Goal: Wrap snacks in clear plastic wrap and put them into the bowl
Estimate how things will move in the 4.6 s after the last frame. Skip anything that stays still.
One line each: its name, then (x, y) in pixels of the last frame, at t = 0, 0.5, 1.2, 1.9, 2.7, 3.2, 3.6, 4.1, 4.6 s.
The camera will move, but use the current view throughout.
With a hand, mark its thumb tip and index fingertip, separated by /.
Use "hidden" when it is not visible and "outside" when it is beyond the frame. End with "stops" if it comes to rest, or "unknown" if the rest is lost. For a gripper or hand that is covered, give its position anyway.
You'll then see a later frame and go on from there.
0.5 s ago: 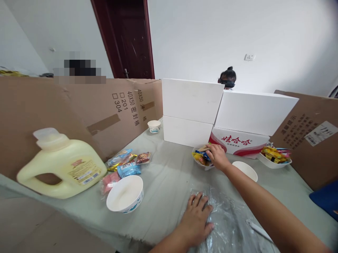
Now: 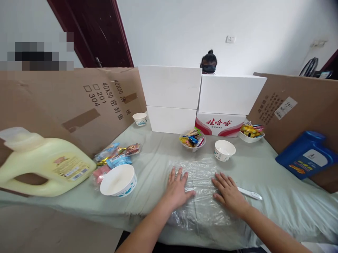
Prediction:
clear plastic wrap sheet: (201, 193) (195, 205) (200, 213) (193, 196) (192, 194) (195, 196) (200, 203) (196, 208) (198, 204)
left hand: (193, 189)/(188, 172) (182, 202)/(188, 194) (164, 227)/(169, 230) (166, 182)/(167, 173) (196, 202)/(196, 180) (170, 208)/(173, 191) (164, 213)/(169, 215) (163, 196)/(166, 197) (169, 188)/(173, 182)
right hand: (214, 194)/(211, 181) (220, 227)/(214, 226) (234, 238)/(229, 239) (218, 188)/(218, 180) (194, 196)/(193, 180) (210, 209)/(209, 188) (229, 226)/(221, 221) (224, 211)/(218, 207) (218, 198)/(220, 189)

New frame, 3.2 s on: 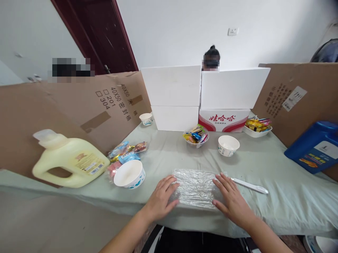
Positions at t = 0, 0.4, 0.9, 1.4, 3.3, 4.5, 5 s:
clear plastic wrap sheet: (196, 188) (200, 193) (197, 197) (199, 195) (214, 203) (210, 185) (215, 183)
left hand: (176, 200)/(178, 185) (169, 204)/(175, 206) (168, 189)/(171, 190) (174, 182)/(177, 176) (215, 205)/(216, 191) (207, 177)/(210, 179) (211, 182)/(215, 176)
right hand: (213, 202)/(212, 182) (232, 217)/(224, 213) (227, 204)/(222, 200) (222, 191)/(223, 183) (221, 228)/(215, 232) (210, 171)/(209, 171) (220, 198)/(216, 188)

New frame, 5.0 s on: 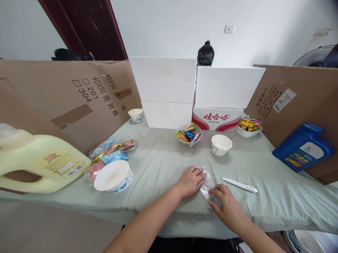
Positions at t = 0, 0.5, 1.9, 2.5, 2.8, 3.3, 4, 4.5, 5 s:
clear plastic wrap sheet: (207, 184) (209, 188) (207, 193) (205, 187) (203, 182) (202, 182) (207, 181) (204, 184) (219, 145)
left hand: (203, 182)/(207, 175) (204, 185)/(208, 176) (203, 189)/(212, 180) (206, 192)/(210, 179) (197, 177)/(204, 170) (197, 177)/(205, 171) (204, 188)/(204, 183) (194, 178)/(198, 178) (194, 179)/(198, 178)
right hand: (211, 198)/(208, 189) (211, 222)/(202, 208) (206, 211)/(202, 206) (205, 197)/(202, 197) (203, 175)/(204, 178) (205, 174)/(205, 176) (212, 170)/(210, 171) (209, 188)/(205, 189) (215, 145)/(217, 143)

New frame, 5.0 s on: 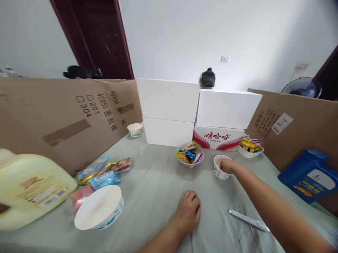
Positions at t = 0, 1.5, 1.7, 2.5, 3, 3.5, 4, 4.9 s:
yellow and brown snack packet: (123, 165) (155, 156) (186, 191) (198, 207) (198, 207) (203, 213) (198, 210) (202, 211)
clear plastic wrap sheet: (124, 165) (156, 156) (187, 190) (199, 204) (200, 205) (211, 212) (188, 205) (202, 213)
left hand: (196, 210)/(200, 208) (158, 162)/(159, 158) (182, 184)/(186, 179) (197, 217)/(197, 193) (201, 227)/(200, 198) (198, 214)/(199, 206) (166, 196)/(168, 195) (193, 211)/(195, 213)
right hand: (217, 167)/(219, 164) (222, 246)/(219, 243) (223, 247)/(219, 245) (214, 211)/(203, 203) (217, 212)/(216, 197) (233, 211)/(230, 206) (211, 223)/(210, 214) (208, 201)/(203, 201)

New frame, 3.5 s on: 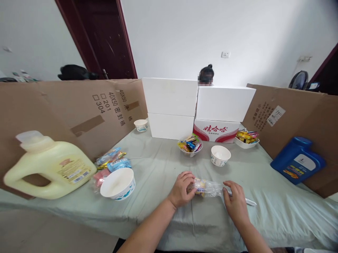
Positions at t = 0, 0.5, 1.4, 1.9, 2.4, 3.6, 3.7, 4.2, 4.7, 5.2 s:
yellow and brown snack packet: (201, 189) (196, 187) (200, 188) (198, 187) (215, 179) (191, 144) stops
clear plastic wrap sheet: (207, 188) (188, 183) (200, 189) (202, 193) (199, 192) (193, 189) (190, 195) stops
left hand: (196, 189)/(197, 183) (170, 175)/(171, 176) (192, 187)/(194, 189) (189, 192)/(193, 192) (196, 200)/(193, 184) (186, 211)/(183, 192) (180, 236)/(183, 204) (165, 204)/(164, 195) (185, 180)/(191, 179) (191, 188)/(193, 179)
right hand: (225, 187)/(224, 184) (207, 197)/(206, 190) (204, 180)/(200, 180) (197, 193)/(193, 177) (212, 176)/(212, 171) (211, 219)/(205, 207) (221, 215)/(218, 217) (224, 216)/(219, 215) (207, 197)/(206, 198) (211, 196)/(210, 201)

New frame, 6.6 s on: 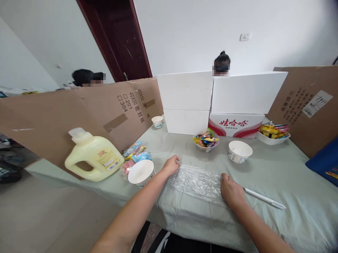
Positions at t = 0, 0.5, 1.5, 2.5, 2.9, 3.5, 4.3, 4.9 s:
clear plastic wrap sheet: (196, 183) (202, 185) (196, 188) (206, 189) (207, 188) (212, 200) (219, 194) (210, 185)
left hand: (178, 164)/(180, 162) (190, 171)/(192, 170) (179, 206)/(182, 190) (180, 179)/(183, 174) (192, 185)/(196, 178) (198, 192)/(197, 184) (210, 204)/(220, 192) (212, 207)/(222, 203)
right hand: (224, 181)/(223, 181) (223, 181)/(222, 182) (211, 199)/(209, 182) (232, 187)/(231, 189) (217, 190)/(216, 182) (229, 226)/(229, 203) (223, 185)/(218, 184) (209, 171)/(209, 173)

